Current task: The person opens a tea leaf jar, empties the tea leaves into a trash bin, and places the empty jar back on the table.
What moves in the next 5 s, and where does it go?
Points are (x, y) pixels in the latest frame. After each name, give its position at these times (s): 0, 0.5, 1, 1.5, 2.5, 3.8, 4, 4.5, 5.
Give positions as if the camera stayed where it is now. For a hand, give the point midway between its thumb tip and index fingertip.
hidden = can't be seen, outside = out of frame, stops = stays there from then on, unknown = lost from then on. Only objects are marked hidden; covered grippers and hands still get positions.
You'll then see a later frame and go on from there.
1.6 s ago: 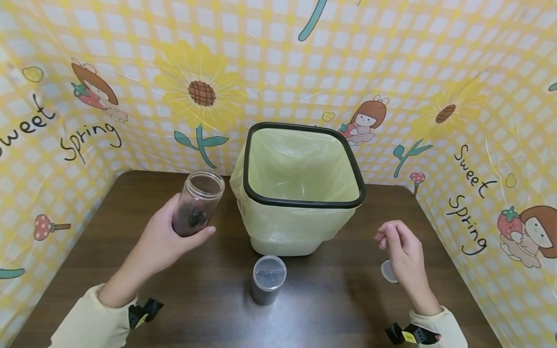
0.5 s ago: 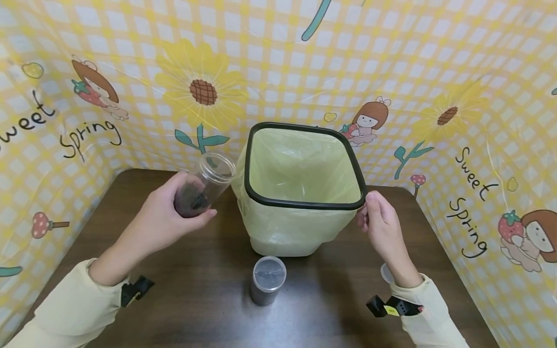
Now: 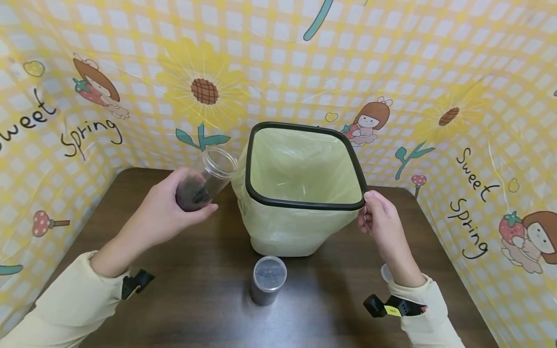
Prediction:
clear plastic tea jar: (206, 180) (206, 161) (218, 147) (217, 141) (232, 133) (246, 134) (248, 135) stops
left hand: (203, 195) (199, 178) (204, 164) (199, 153) (215, 134) (228, 125) (229, 124) (232, 119) (238, 120)

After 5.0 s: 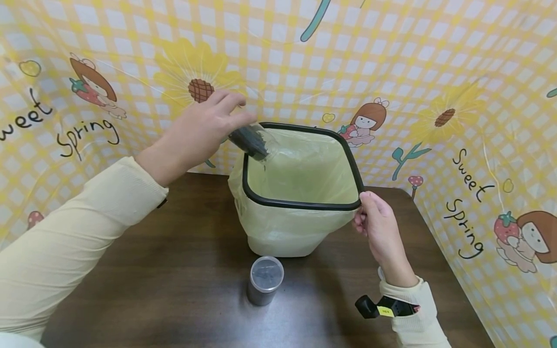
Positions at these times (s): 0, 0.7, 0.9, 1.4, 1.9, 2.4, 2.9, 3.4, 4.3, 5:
clear plastic tea jar: (249, 136) (250, 135) (250, 135) (251, 134) (255, 134) (254, 134) (254, 134) (256, 132) (256, 134) (252, 125)

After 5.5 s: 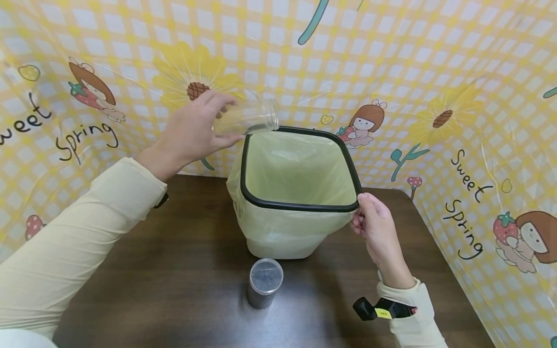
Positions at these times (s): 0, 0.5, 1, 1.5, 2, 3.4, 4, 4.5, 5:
clear plastic tea jar: (245, 117) (244, 110) (236, 100) (233, 100) (221, 106) (205, 136) (202, 152) (193, 167) (199, 196)
left hand: (231, 123) (229, 122) (225, 114) (222, 115) (215, 119) (206, 146) (206, 160) (201, 173) (201, 201)

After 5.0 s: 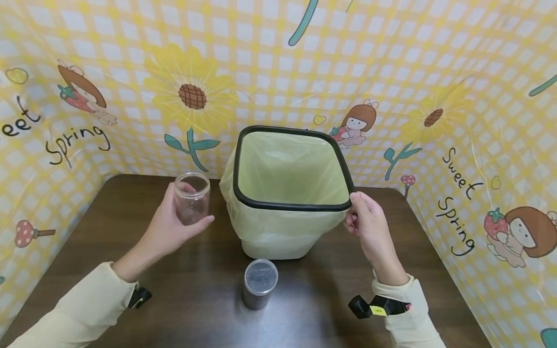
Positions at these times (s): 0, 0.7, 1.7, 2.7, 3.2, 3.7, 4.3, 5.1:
clear plastic tea jar: (192, 198) (180, 221) (186, 251) (187, 267) stops
left hand: (194, 203) (189, 223) (194, 253) (194, 272) stops

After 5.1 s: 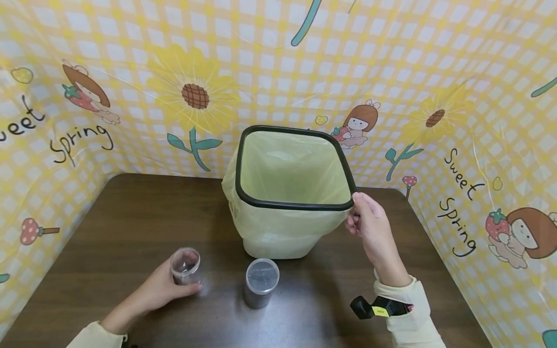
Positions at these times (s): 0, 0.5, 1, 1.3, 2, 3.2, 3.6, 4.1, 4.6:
left hand: (193, 272) (193, 271) (193, 271) (193, 271) (188, 264) (169, 246) (170, 244) (178, 243) (192, 247)
right hand: (343, 203) (345, 205) (347, 216) (325, 233) (271, 267) (247, 273) (246, 274) (247, 274) (255, 270)

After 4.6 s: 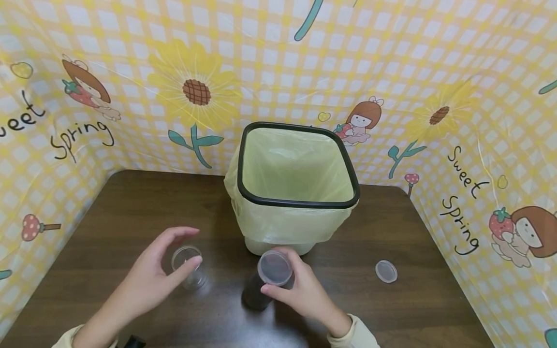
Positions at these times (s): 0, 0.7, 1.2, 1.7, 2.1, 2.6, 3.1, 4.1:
lidded clear jar of tea leaves: (269, 278) (275, 275) (279, 277) (279, 276) (279, 278) (282, 276) (283, 273) (288, 272)
left hand: (194, 244) (225, 264) (239, 271) (256, 276) (267, 279) (273, 281) (272, 284) (276, 285)
right hand: (257, 268) (268, 264) (272, 265) (274, 265) (274, 268) (275, 264) (277, 258) (285, 252)

